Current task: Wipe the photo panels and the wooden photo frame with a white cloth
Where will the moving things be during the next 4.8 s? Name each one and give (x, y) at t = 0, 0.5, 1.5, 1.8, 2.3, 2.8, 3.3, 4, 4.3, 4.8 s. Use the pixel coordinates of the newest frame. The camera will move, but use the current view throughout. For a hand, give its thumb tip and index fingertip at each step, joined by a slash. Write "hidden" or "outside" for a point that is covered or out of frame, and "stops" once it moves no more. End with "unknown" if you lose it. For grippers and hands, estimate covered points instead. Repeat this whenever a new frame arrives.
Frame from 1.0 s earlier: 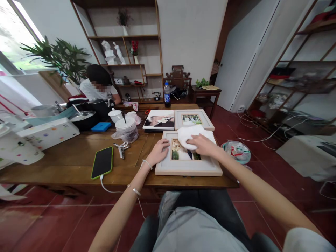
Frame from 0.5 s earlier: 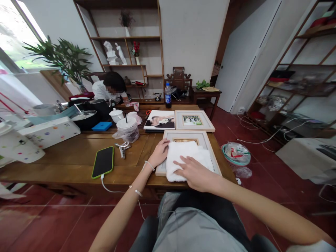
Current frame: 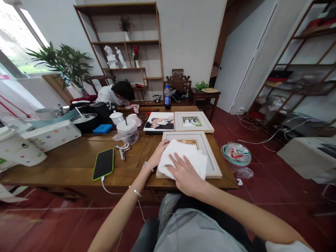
white cloth: (183, 159) (209, 157) (201, 136) (203, 145) (202, 146) (200, 143) (203, 160) (199, 141) (203, 166) (201, 158)
right hand: (180, 175)/(167, 164) (207, 173)/(195, 170) (202, 148)/(192, 143) (204, 158)/(193, 152) (204, 159)/(191, 148) (201, 155)/(190, 151) (210, 178)/(191, 167) (201, 152)/(190, 149) (211, 183)/(192, 178) (208, 168)/(192, 158)

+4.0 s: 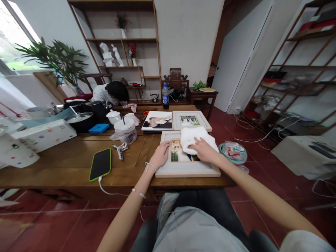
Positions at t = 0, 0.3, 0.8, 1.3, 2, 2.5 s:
white cloth: (197, 140) (202, 165) (200, 157) (197, 135) (201, 152) (199, 135)
right hand: (199, 151)/(188, 148) (210, 182)/(191, 177) (206, 167)/(190, 157) (200, 142)/(189, 138) (206, 165)/(192, 159) (200, 146)/(190, 142)

